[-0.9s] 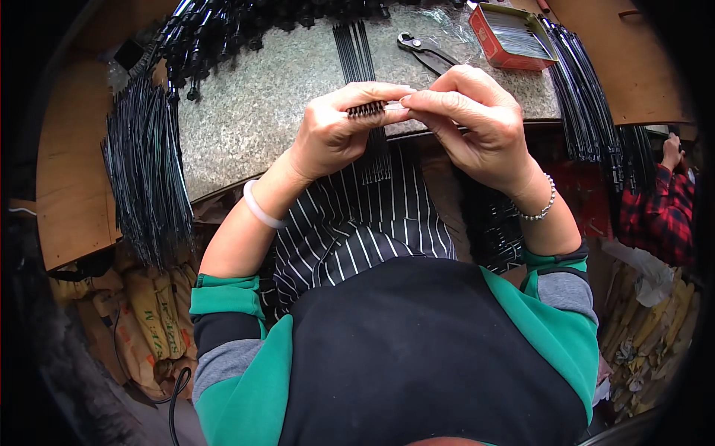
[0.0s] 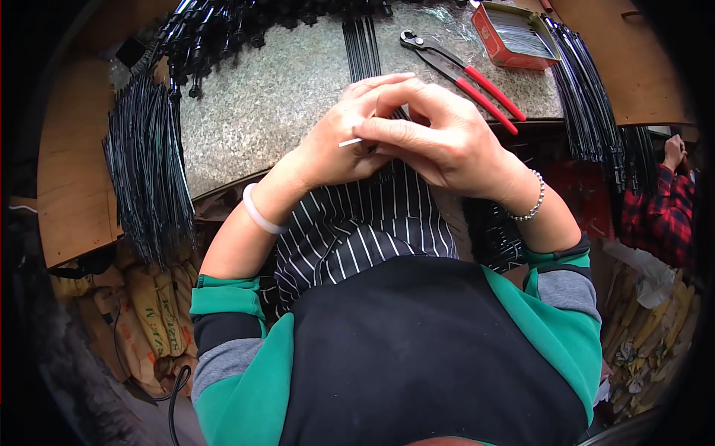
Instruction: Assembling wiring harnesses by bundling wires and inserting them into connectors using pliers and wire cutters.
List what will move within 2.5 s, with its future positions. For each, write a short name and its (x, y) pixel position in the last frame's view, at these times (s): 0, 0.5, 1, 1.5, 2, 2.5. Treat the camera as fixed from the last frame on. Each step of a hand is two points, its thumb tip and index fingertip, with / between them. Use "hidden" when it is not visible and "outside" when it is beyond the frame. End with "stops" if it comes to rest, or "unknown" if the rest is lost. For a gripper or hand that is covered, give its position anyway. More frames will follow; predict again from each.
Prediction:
bundle of black metal ribs: (368, 69) (378, 117) (367, 165) (326, 217) (322, 219) (319, 222)
short thin silver wire: (355, 142) (409, 182) (388, 250) (277, 317) (268, 317) (264, 317)
short thin silver wire: hidden hidden hidden (395, 121) (389, 126) (382, 128)
left hand: (397, 150)/(409, 128) (373, 212)/(397, 109) (371, 198)/(400, 164) (333, 288)/(352, 237) (324, 294)/(339, 227) (318, 301)/(340, 234)
right hand: (389, 148)/(362, 126) (509, 30)/(512, 26) (501, 47)/(504, 42) (421, 137)/(411, 124) (414, 139)/(403, 125) (410, 143)/(397, 131)

